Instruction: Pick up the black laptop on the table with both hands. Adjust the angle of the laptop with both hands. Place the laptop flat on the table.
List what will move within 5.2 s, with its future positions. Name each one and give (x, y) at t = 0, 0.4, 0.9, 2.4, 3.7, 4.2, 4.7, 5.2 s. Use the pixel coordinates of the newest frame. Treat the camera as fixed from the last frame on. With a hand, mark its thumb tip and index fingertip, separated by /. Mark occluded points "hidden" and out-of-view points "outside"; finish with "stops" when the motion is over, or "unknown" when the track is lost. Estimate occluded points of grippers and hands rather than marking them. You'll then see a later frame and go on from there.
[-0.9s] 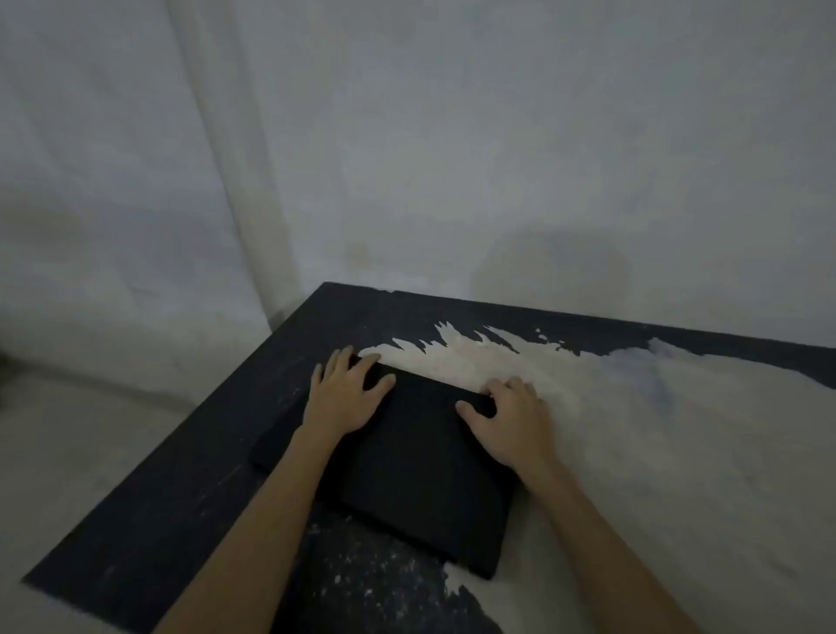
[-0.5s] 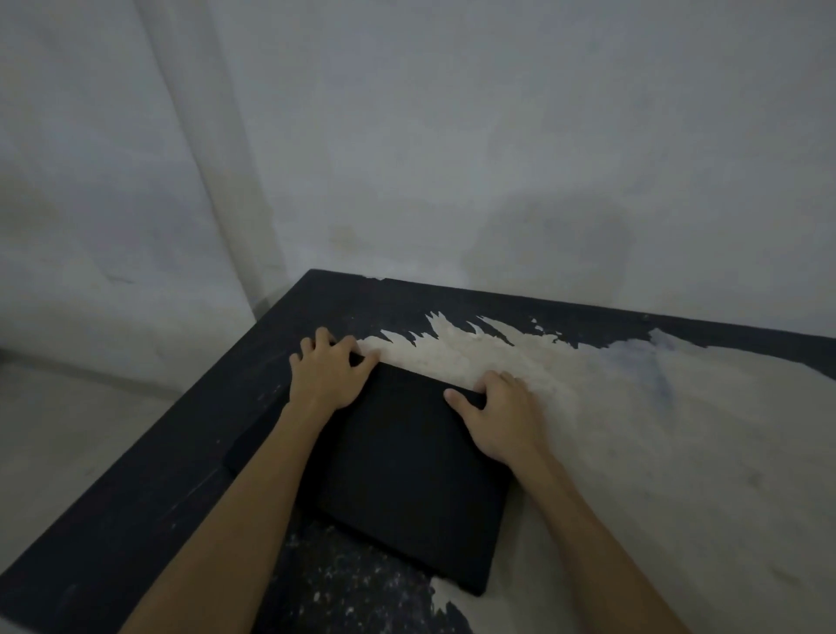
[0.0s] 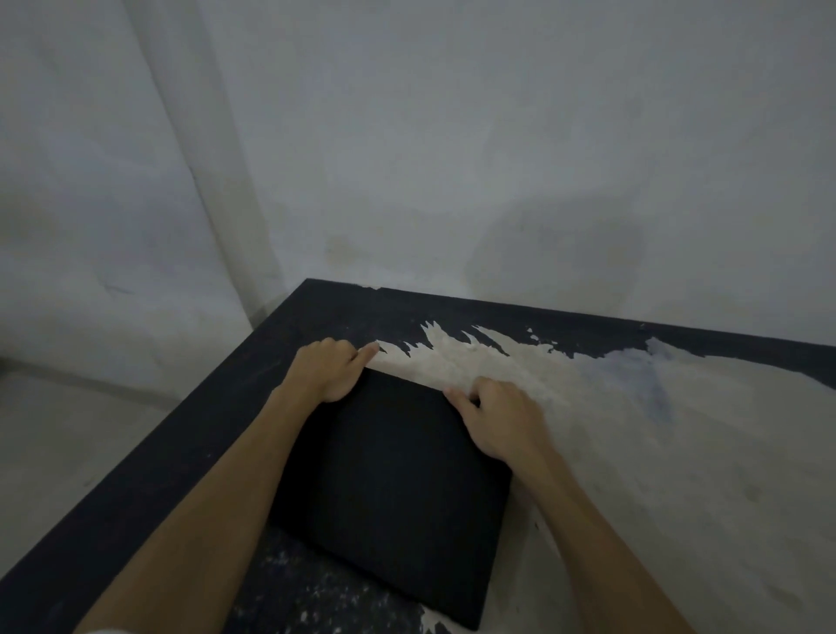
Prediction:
black ThinkPad laptop: (375, 481) (396, 477) (484, 466) (604, 345) (689, 386) (637, 327) (624, 342) (622, 366)
left hand: (376, 345)/(349, 377) (379, 343)/(341, 378) (434, 345)/(377, 391) (507, 269)/(475, 334) (544, 206)/(513, 276) (470, 220)/(469, 294) (467, 260)/(468, 307) (495, 286)/(507, 318)
right hand: (448, 385)/(473, 409) (465, 345)/(495, 388) (515, 307)/(550, 347) (712, 243)/(705, 250) (617, 234)/(638, 222) (759, 251)/(782, 211) (791, 289)/(833, 232) (764, 326)/(794, 289)

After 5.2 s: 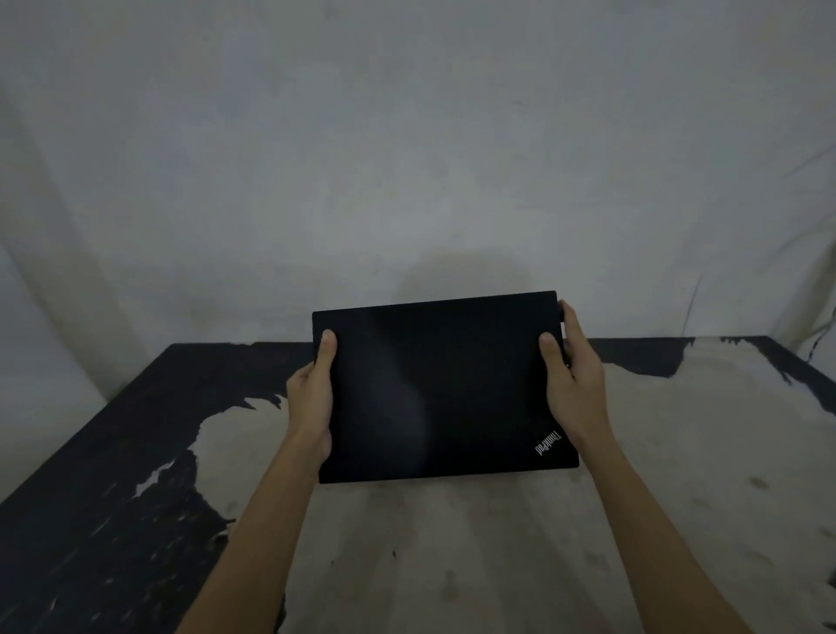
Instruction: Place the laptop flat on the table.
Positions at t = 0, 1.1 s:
black ThinkPad laptop: (443, 386) (459, 398)
left hand: (333, 330)/(354, 357) (374, 360)/(381, 368)
right hand: (546, 334)/(565, 301) (525, 365)/(531, 358)

